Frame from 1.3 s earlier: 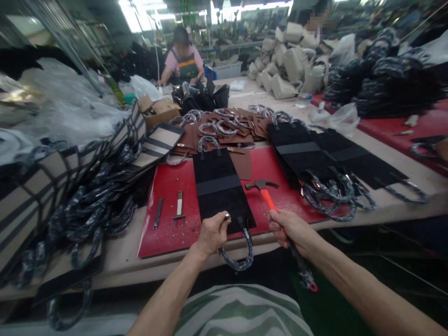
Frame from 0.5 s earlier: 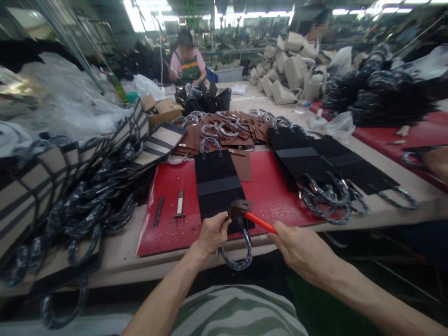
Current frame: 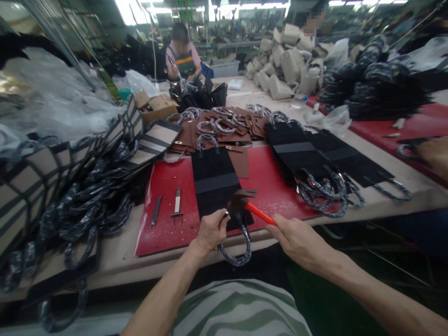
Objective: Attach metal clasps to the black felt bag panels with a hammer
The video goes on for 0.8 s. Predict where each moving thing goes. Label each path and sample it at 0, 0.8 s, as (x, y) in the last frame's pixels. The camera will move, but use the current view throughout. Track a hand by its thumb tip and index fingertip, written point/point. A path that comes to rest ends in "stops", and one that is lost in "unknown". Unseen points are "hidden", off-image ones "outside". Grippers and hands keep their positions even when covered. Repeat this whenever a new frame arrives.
thin metal punch: (226, 215) (215, 209)
left hand: (227, 218)/(230, 217) (218, 209)/(219, 209)
right hand: (268, 226)/(274, 235) (238, 231)/(238, 209)

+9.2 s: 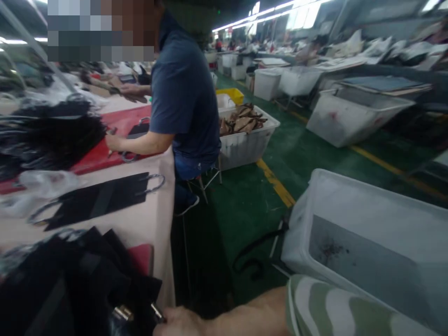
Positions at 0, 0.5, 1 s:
stack of black felt bag panels: (74, 285) outside outside

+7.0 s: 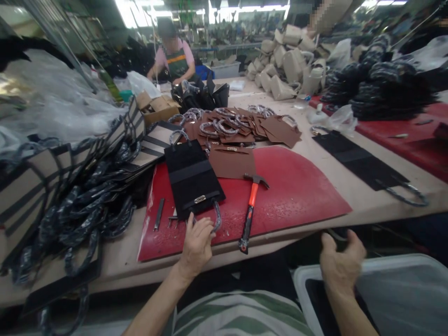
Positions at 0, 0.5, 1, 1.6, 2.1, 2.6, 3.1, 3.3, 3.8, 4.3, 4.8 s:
claw hammer with orange and black handle: (251, 207) (258, 206) (279, 197) stops
black felt bag panel with handles: (192, 175) (198, 191) (225, 191) (215, 188) (218, 186) (218, 186) (218, 186) (218, 186) (218, 186) (218, 186) (224, 192)
flat dark metal tool: (159, 214) (159, 214) (159, 214) (159, 214) (159, 214) (158, 210) (163, 207) (164, 207) (178, 208) (200, 221) (201, 221)
left hand: (211, 232)/(218, 229) (214, 264)/(227, 261) (240, 266)/(248, 265) (201, 233)/(206, 231) (195, 212)/(193, 216) (157, 211)/(151, 214) (165, 213)/(161, 215) (166, 217)/(159, 220) (182, 213)/(179, 205) (210, 225)/(208, 220) (210, 224)/(209, 222)
right hand: (312, 229)/(325, 219) (256, 215)/(255, 196) (256, 220)/(254, 206) (228, 232)/(224, 215) (230, 231)/(226, 214) (232, 226)/(229, 212) (233, 227)/(229, 213) (236, 228)/(231, 213) (239, 234)/(236, 218) (261, 239)/(263, 234) (239, 243)/(232, 239)

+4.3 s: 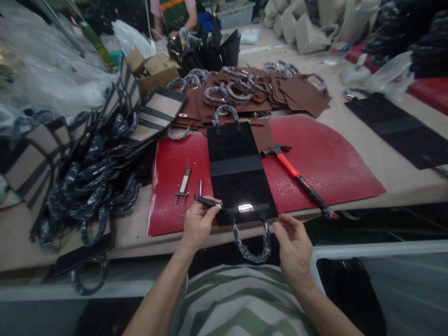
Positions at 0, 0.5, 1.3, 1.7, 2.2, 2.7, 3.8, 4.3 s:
black felt bag panel with handles: (238, 170) (238, 171) (238, 164) (234, 163) (229, 158) (225, 158) (222, 170) (220, 170)
flat dark metal tool: (208, 202) (209, 202) (208, 193) (212, 194) (209, 192) (208, 193) (208, 173) (208, 173)
left hand: (219, 205)/(217, 200) (220, 205)/(218, 202) (218, 195)/(213, 191) (223, 200)/(220, 196) (219, 195)/(214, 192) (218, 195)/(213, 192) (216, 179)/(215, 174) (218, 181)/(217, 175)
right hand: (276, 221)/(278, 216) (251, 226)/(244, 221) (236, 221)/(235, 219) (235, 209)/(233, 211) (233, 216)/(236, 220) (233, 216)/(233, 219) (225, 218)/(227, 212) (227, 218)/(227, 217)

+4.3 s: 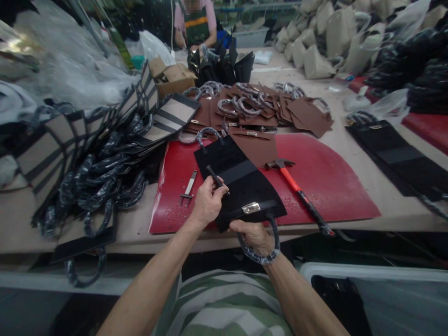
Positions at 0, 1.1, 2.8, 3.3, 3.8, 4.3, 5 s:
flat dark metal tool: (216, 179) (216, 186) (220, 181) (216, 204) (213, 213) (182, 193) (164, 190)
left hand: (225, 187)/(224, 182) (224, 192)/(222, 188) (229, 188)/(227, 183) (226, 210)/(223, 205) (224, 220)/(222, 214) (192, 197)/(189, 193) (156, 190)/(156, 189)
right hand: (230, 224)/(230, 223) (235, 225)/(234, 225) (241, 224)/(241, 202) (241, 227)/(237, 208) (239, 228)/(237, 214) (239, 224)/(239, 203) (239, 223)/(241, 204)

